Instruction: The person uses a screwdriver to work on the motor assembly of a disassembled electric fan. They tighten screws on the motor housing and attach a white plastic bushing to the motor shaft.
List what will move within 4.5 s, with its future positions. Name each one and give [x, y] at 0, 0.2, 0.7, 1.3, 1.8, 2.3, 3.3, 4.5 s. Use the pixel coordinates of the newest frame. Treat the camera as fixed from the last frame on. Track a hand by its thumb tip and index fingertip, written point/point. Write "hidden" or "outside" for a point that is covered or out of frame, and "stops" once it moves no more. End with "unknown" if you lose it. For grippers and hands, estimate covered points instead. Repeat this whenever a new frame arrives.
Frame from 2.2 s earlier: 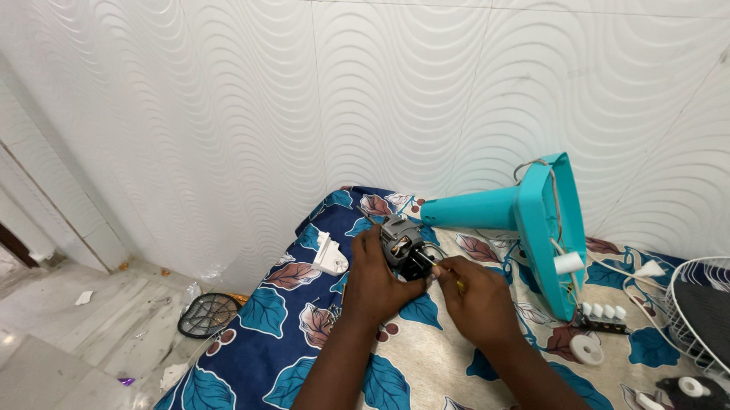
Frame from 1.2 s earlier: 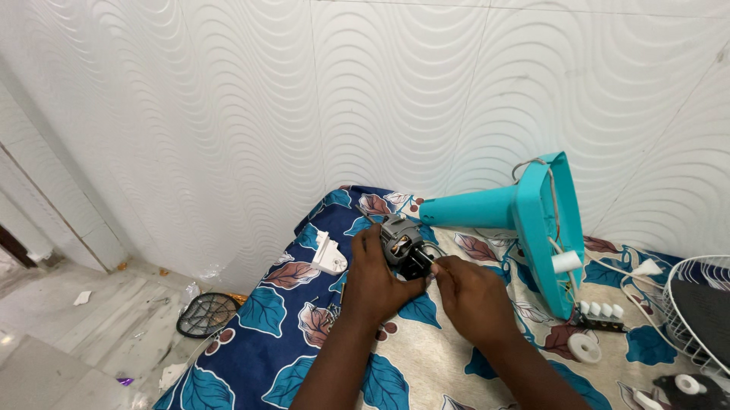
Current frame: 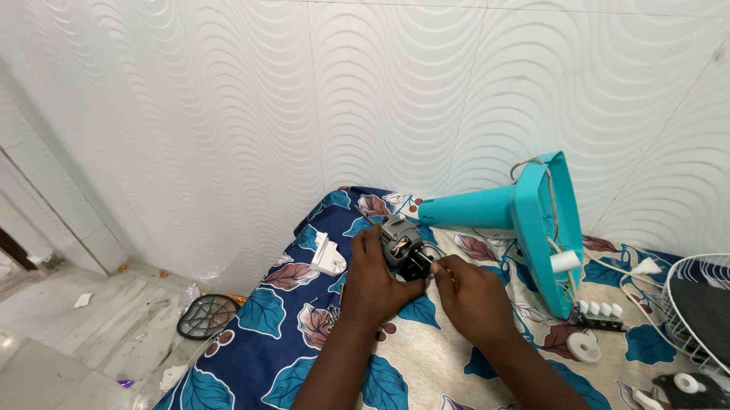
left hand: [427, 280]/[376, 224] [428, 280]/[376, 223] [434, 282]/[379, 224] [417, 272]/[372, 223] [391, 254]/[378, 220] [393, 255]/[380, 225] [396, 255]/[379, 228] [390, 253]/[382, 227]
right hand: [433, 266]/[438, 268] [435, 266]/[439, 271] [437, 267]/[431, 287] [441, 265]/[434, 283] [440, 265]/[433, 282] [439, 265]/[433, 283] [450, 264]/[451, 283] [449, 267]/[446, 289]

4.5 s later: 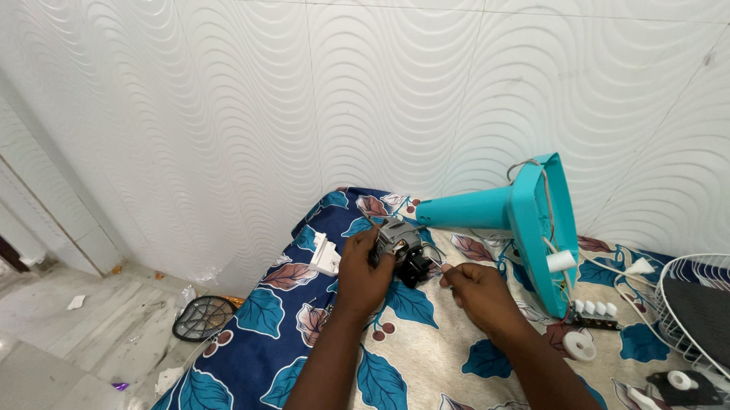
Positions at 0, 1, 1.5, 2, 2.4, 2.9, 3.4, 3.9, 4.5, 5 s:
gray and black fan motor: [399, 247] [398, 245] [398, 246] [397, 246] [400, 248] [405, 248] [407, 249] [414, 252] stops
yellow screwdriver: [439, 269] [442, 265] [442, 265] [441, 266] [447, 271] [481, 288] [479, 296] [481, 294] [473, 298] [474, 307]
left hand: [386, 253]/[378, 227] [414, 269]/[376, 236] [409, 263]/[374, 235] [398, 257]/[372, 235] [400, 256]/[375, 232] [416, 267]/[382, 232] [416, 266]/[383, 235] [424, 267]/[385, 234] [421, 264]/[384, 234] [407, 255]/[382, 230]
right hand: [444, 267]/[441, 288] [449, 264]/[444, 284] [451, 264]/[445, 284] [452, 266]/[445, 285] [453, 273]/[446, 286] [476, 300]/[477, 297] [472, 304]/[481, 294] [473, 300]/[483, 288] [469, 308]/[477, 292] [485, 296]/[488, 293]

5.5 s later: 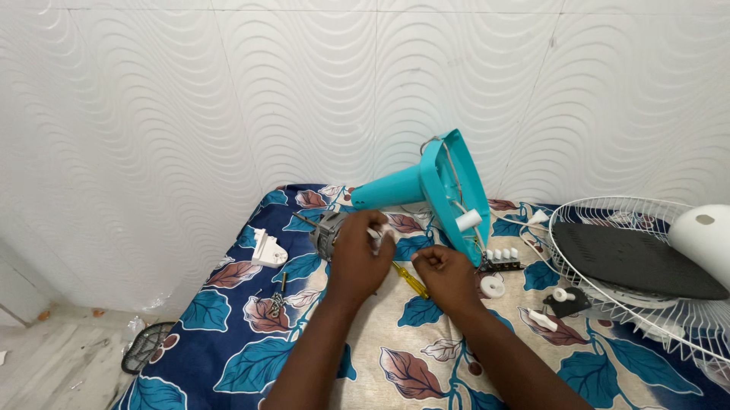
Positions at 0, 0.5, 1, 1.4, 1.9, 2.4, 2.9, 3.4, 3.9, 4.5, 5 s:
yellow screwdriver: [407, 277] [411, 281] [414, 282] [410, 276] [408, 269] [405, 263] [404, 261] [412, 269] [420, 276] stops
round white plastic bushing: [493, 287] [493, 287] [493, 287] [493, 287] [493, 287] [491, 284] [489, 284] [478, 277] [450, 282] [423, 258] [409, 249]
left hand: [388, 236]/[380, 219] [412, 257]/[409, 255] [418, 267]/[414, 261] [428, 274]/[423, 265] [436, 278]/[423, 275] [480, 294]/[470, 284] [480, 299]/[475, 284] [475, 291]/[467, 276] [442, 293]/[435, 277] [419, 260]/[415, 251] [407, 253]/[403, 242]
right hand: [414, 256]/[413, 258] [415, 256]/[414, 259] [436, 272]/[433, 270] [494, 287]/[503, 274] [498, 291]/[510, 277] [495, 290]/[510, 271] [488, 292]/[502, 267] [484, 291]/[495, 267] [465, 305]/[467, 277] [427, 272]/[430, 255] [412, 260]/[413, 250]

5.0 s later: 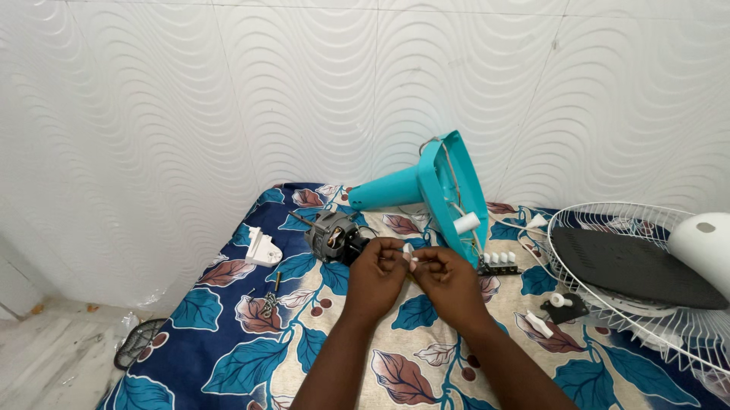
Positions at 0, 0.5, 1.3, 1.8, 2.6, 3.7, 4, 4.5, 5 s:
gray and black fan motor: [336, 237] [336, 237] [340, 240] [340, 240] [338, 240] [340, 240] [339, 237] [349, 233] [352, 237]
round white plastic bushing: [409, 255] [412, 262] [404, 267] [383, 246] [377, 250] [377, 248] [378, 247] [382, 236] [377, 235]
left hand: [408, 260]/[403, 248] [405, 260]/[400, 248] [338, 233]/[320, 221] [353, 232]/[314, 214] [335, 226]/[315, 222] [335, 227]/[314, 223] [329, 225]/[312, 222] [338, 231]/[326, 222] [338, 225]/[330, 225]
right hand: [413, 267]/[414, 256] [411, 275]/[417, 262] [397, 281]/[406, 254] [377, 256]/[387, 238] [370, 261]/[381, 240] [371, 260]/[380, 241] [373, 258]/[383, 236] [382, 245]/[381, 232] [373, 248]/[375, 228]

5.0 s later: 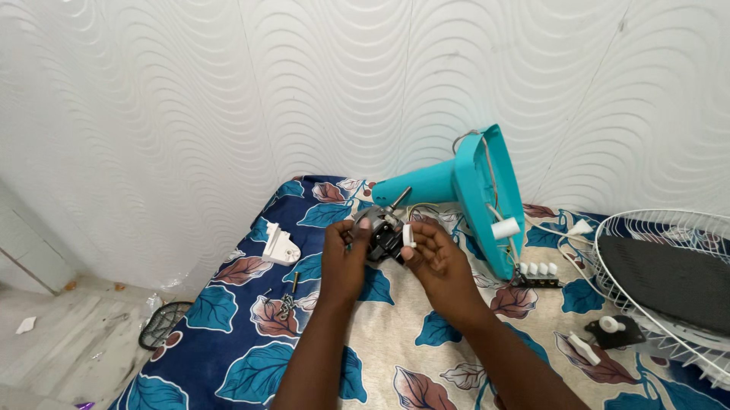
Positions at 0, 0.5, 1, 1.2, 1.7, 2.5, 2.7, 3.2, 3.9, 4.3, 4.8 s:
gray and black fan motor: [379, 233] [379, 234] [368, 247] [370, 246] [368, 240] [369, 239] [368, 240] [367, 239] stops
round white plastic bushing: [408, 236] [415, 237] [396, 253] [397, 253] [392, 254] [394, 249] [389, 252] [386, 256] stops
left hand: [365, 223]/[356, 221] [391, 243]/[355, 209] [374, 268]/[349, 222] [371, 269]/[348, 224] [361, 250]/[348, 229] [378, 263]/[347, 225] [374, 257]/[347, 223] [379, 256]/[348, 222] [371, 249]/[344, 221] [369, 249]/[338, 219] [288, 253]/[288, 248]
right hand: [404, 251]/[405, 228] [412, 253]/[413, 230] [394, 270]/[396, 239] [398, 269]/[400, 243] [397, 270]/[396, 249] [397, 266]/[395, 244] [393, 269]/[391, 250] stops

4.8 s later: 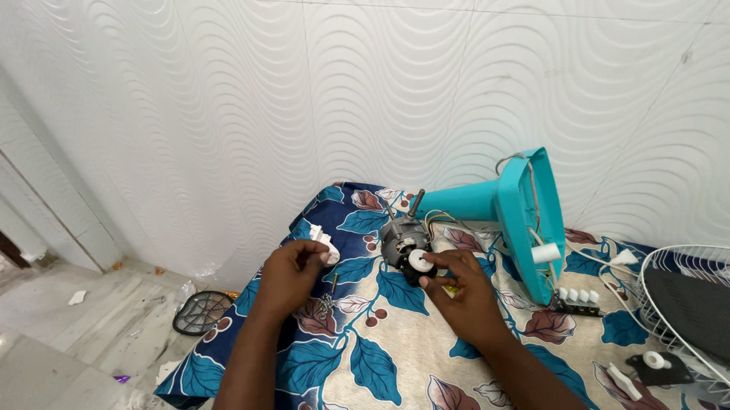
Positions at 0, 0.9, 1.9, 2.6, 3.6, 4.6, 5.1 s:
small metal screw: hidden hidden hidden hidden [322, 289] [414, 271] [431, 256]
left hand: [327, 255]/[327, 250] [312, 299]/[323, 284] [319, 288]/[327, 273] [314, 304]/[323, 291] [318, 294]/[315, 281] [411, 269]/[413, 270] [421, 268]/[413, 242]
right hand: [423, 281]/[423, 256] [420, 285]/[423, 254] [418, 286]/[425, 251] [420, 285]/[426, 254] [402, 307]/[400, 285] [416, 281]/[419, 270] [433, 264]/[435, 258]

